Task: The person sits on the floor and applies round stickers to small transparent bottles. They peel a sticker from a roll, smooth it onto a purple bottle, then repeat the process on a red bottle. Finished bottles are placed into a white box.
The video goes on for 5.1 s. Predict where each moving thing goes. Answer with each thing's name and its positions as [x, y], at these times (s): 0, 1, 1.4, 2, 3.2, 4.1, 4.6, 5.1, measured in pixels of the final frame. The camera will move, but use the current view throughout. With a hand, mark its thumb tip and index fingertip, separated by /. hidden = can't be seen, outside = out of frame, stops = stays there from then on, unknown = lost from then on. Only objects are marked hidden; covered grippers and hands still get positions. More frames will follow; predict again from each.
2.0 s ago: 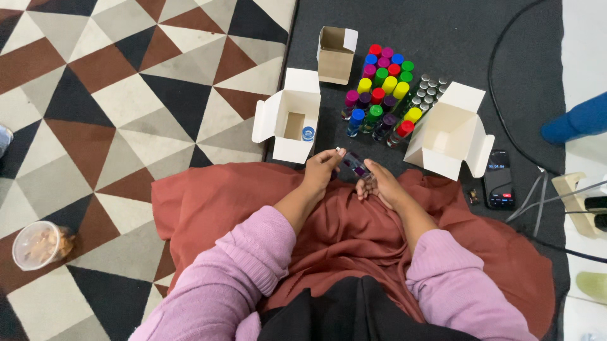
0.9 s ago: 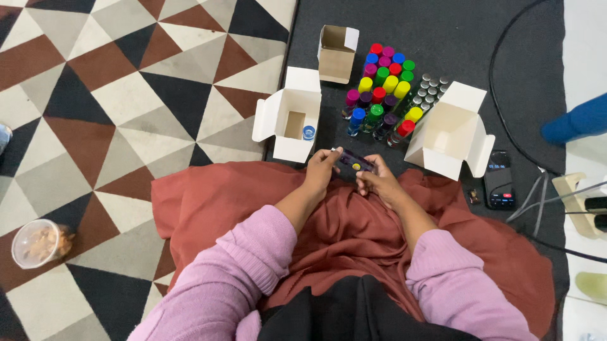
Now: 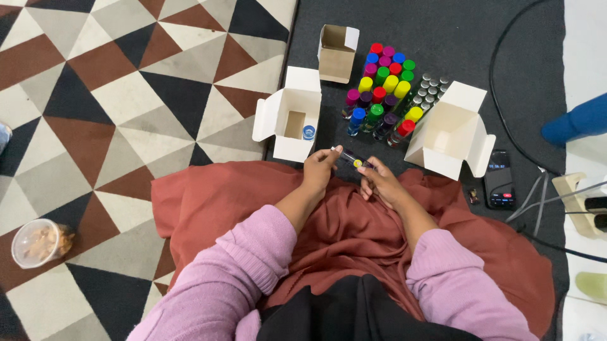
right hand: [358, 169]/[360, 168] [356, 175]/[353, 161] [360, 171]/[356, 166] [363, 163]/[356, 174] [364, 165]/[360, 160] [365, 160]/[360, 170] [368, 155]/[357, 181] [362, 163]/[358, 161]

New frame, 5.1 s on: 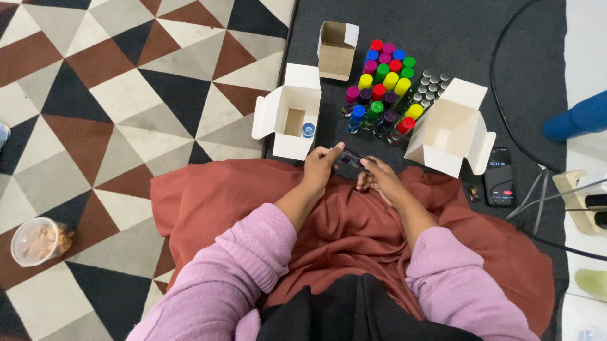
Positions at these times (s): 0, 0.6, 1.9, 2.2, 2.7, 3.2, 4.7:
right hand: [362, 161]/[358, 159] [364, 163]/[359, 162] [360, 166]/[357, 157] [360, 164]/[360, 158] [362, 161]/[361, 160] [365, 157]/[357, 169] [367, 155]/[362, 171]

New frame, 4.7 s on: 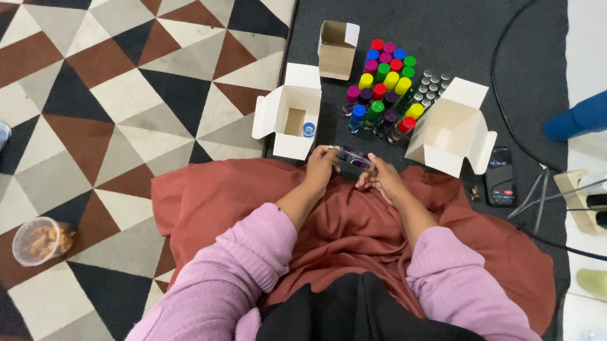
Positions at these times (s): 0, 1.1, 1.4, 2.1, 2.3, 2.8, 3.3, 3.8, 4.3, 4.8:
right hand: [367, 154]/[363, 170] [359, 165]/[354, 164] [369, 153]/[359, 171] [364, 164]/[363, 152] [363, 163]/[360, 157] [369, 153]/[360, 174] [364, 160]/[362, 149] [365, 163]/[360, 157] [367, 155]/[358, 172] [373, 153]/[369, 154]

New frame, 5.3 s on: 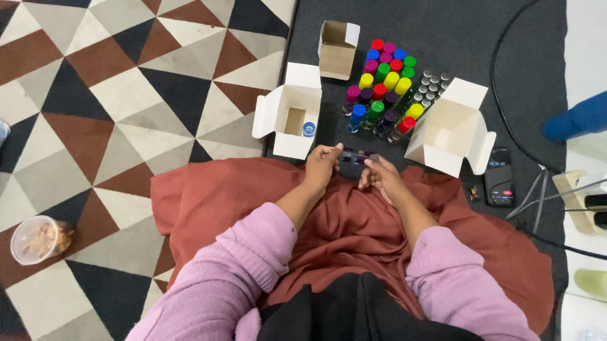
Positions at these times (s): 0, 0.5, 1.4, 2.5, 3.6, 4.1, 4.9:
left hand: [341, 146]/[338, 151] [336, 145]/[335, 152] [344, 148]/[340, 153] [339, 149]/[339, 149] [339, 145]/[337, 152] [340, 145]/[339, 151] [330, 138]/[329, 134]

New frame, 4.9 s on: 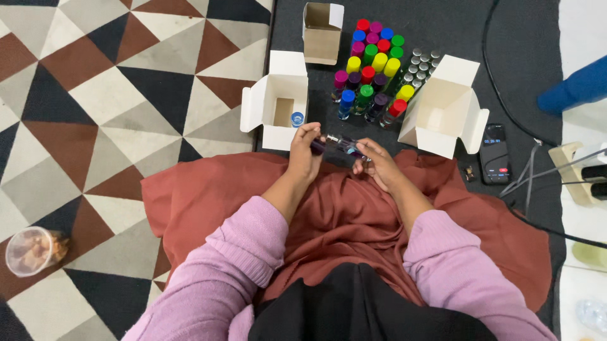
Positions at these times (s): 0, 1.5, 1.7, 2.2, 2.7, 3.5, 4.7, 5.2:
purple-capped clear bottle: [345, 147] [342, 156] [343, 157] [348, 155] [342, 135] [279, 103] [279, 118] [282, 119]
left hand: [319, 129]/[317, 125] [347, 149]/[342, 131] [348, 155]/[344, 131] [354, 157]/[354, 145] [343, 148]/[344, 119] [287, 114]/[278, 94] [283, 127]/[278, 108] [286, 126]/[281, 110]
right hand: [358, 145]/[353, 144] [355, 156]/[348, 153] [352, 161]/[345, 156] [358, 147]/[356, 145] [380, 134]/[348, 146] [362, 138]/[344, 151] [357, 142]/[343, 153] [354, 144]/[342, 152]

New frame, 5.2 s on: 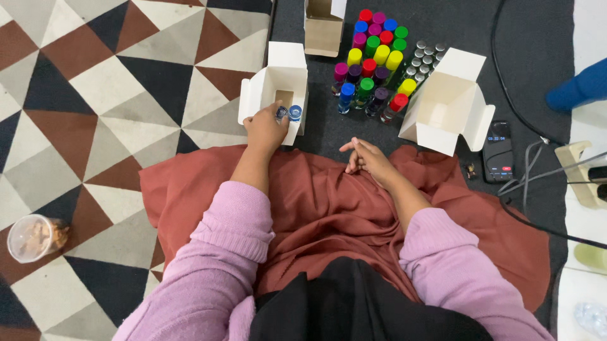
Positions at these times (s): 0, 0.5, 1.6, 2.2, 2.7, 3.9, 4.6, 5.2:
red-capped clear bottle: [395, 106] [395, 106] [392, 114] [389, 118] [391, 123] [366, 127] [371, 144] [345, 133]
left hand: [285, 119]/[280, 102] [275, 114]/[277, 90] [294, 106]/[298, 85] [294, 108]/[300, 92] [296, 108]/[302, 95] [297, 109]/[304, 99] [297, 109]/[305, 99] [304, 117]/[316, 111]
right hand: [354, 139]/[342, 147] [353, 143]/[343, 145] [376, 134]/[393, 107] [378, 137]/[390, 115] [377, 138]/[394, 122] [361, 157]/[359, 144] [377, 148]/[368, 134] [339, 143]/[346, 126]

